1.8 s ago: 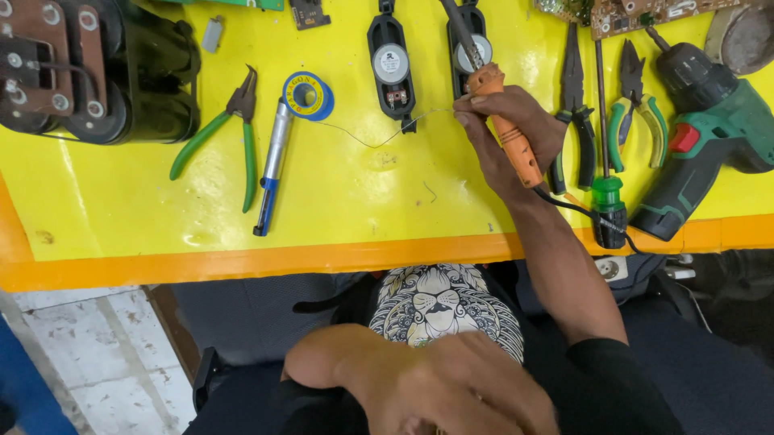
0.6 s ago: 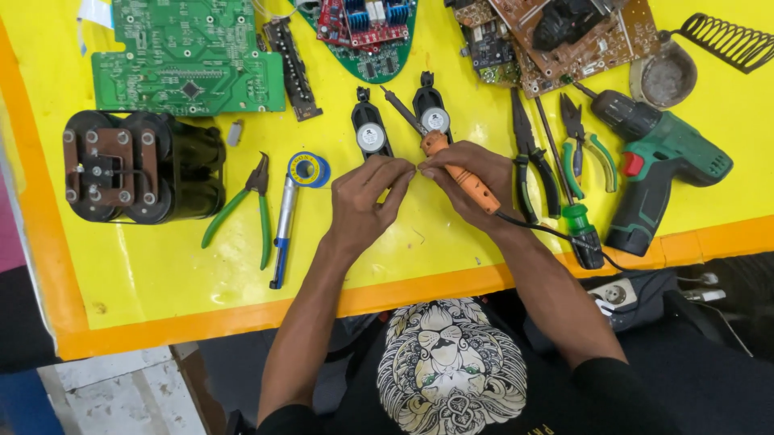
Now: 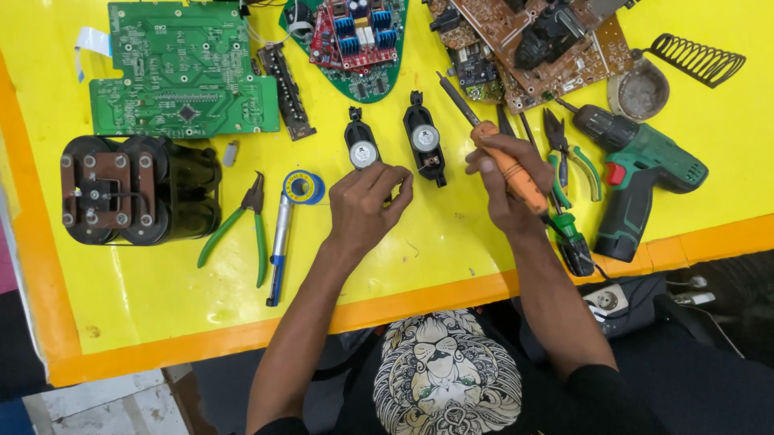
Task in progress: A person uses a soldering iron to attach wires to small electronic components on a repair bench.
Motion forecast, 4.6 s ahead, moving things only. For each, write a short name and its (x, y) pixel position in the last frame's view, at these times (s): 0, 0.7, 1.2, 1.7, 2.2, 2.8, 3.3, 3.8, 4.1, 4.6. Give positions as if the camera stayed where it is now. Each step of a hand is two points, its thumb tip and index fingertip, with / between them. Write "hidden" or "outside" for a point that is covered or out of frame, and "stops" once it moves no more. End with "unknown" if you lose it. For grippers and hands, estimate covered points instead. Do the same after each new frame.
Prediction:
orange soldering iron: (493, 145) (500, 175) (506, 188) (506, 190) (503, 192) (504, 189) (523, 159) (514, 135) (526, 149) (520, 162)
right hand: (482, 158)/(478, 141) (490, 180)/(498, 169) (504, 181)/(501, 177) (504, 180)/(499, 180) (503, 182)/(495, 181) (503, 178)/(499, 178) (494, 138)/(495, 148) (493, 122)/(490, 127) (518, 129)/(511, 138) (511, 145)/(505, 154)

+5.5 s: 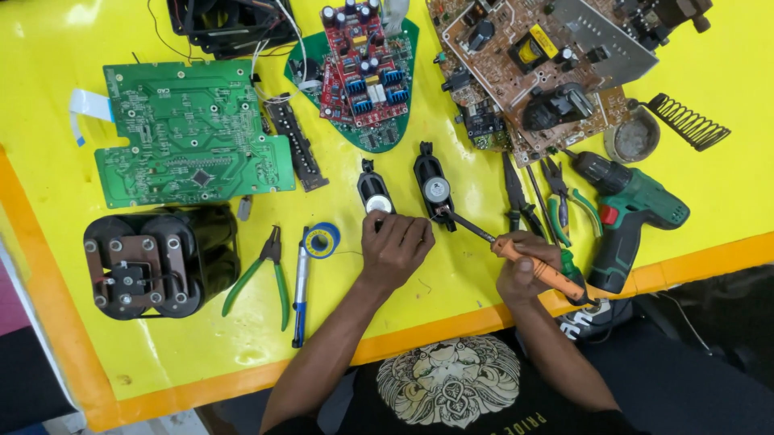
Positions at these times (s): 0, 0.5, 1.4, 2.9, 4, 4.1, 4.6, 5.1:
left hand: (426, 220)/(426, 223) (425, 218)/(426, 223) (426, 217)/(426, 222) (425, 215)/(426, 223) (435, 211)/(433, 211) (435, 211)/(433, 212) (435, 212)/(435, 209) (429, 217)/(428, 211)
right hand: (520, 253)/(504, 253) (516, 251)/(509, 248) (509, 247)/(500, 247) (514, 241)/(506, 237) (509, 242)/(508, 238) (514, 242)/(509, 239) (506, 242)/(506, 237) (504, 244)/(507, 239)

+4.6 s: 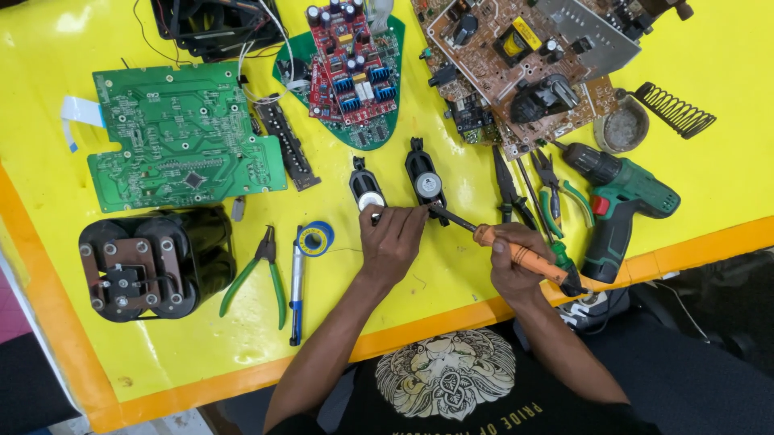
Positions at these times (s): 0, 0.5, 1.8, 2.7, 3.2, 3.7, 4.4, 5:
orange soldering iron: (496, 242) (496, 242) (500, 244) (493, 250) (488, 257) (535, 230) (515, 242) (511, 244)
right hand: (499, 236)/(499, 231) (497, 238)/(500, 234) (502, 236)/(501, 233) (488, 245)/(488, 240) (478, 254)/(480, 247) (556, 230)/(541, 224) (526, 238)/(516, 235) (521, 241)/(514, 235)

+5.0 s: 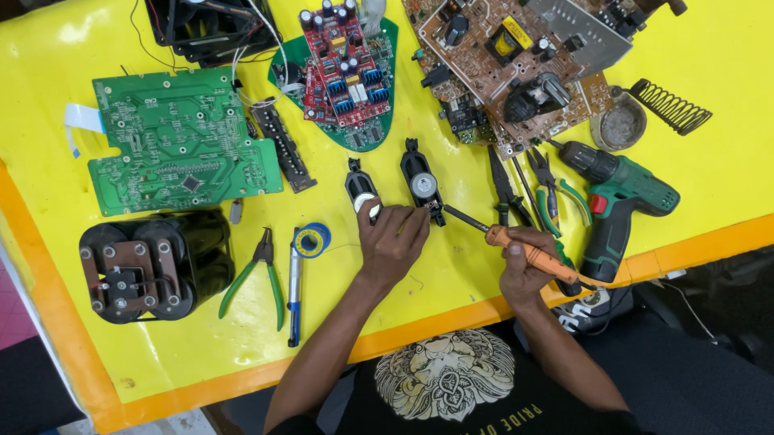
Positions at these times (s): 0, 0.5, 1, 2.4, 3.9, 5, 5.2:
right hand: (518, 239)/(511, 234) (515, 239)/(510, 235) (506, 241)/(503, 237) (495, 237)/(491, 229) (505, 235)/(499, 232) (512, 231)/(510, 225) (515, 232)/(514, 227)

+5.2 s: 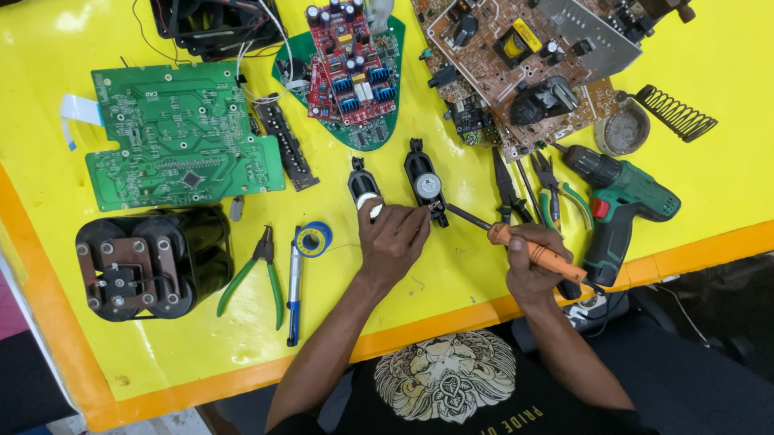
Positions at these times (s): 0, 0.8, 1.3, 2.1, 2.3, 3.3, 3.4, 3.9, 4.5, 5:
orange soldering iron: (510, 239) (500, 244) (504, 243) (509, 240) (505, 240) (508, 244) (505, 242) (498, 251) (516, 247) (505, 248)
right hand: (517, 234)/(515, 229) (500, 237)/(495, 234) (506, 237)/(505, 232) (515, 235)/(514, 231) (512, 235)/(511, 230) (514, 238)/(513, 234) (512, 237)/(511, 232) (495, 248)/(498, 243) (524, 240)/(520, 233) (510, 242)/(510, 241)

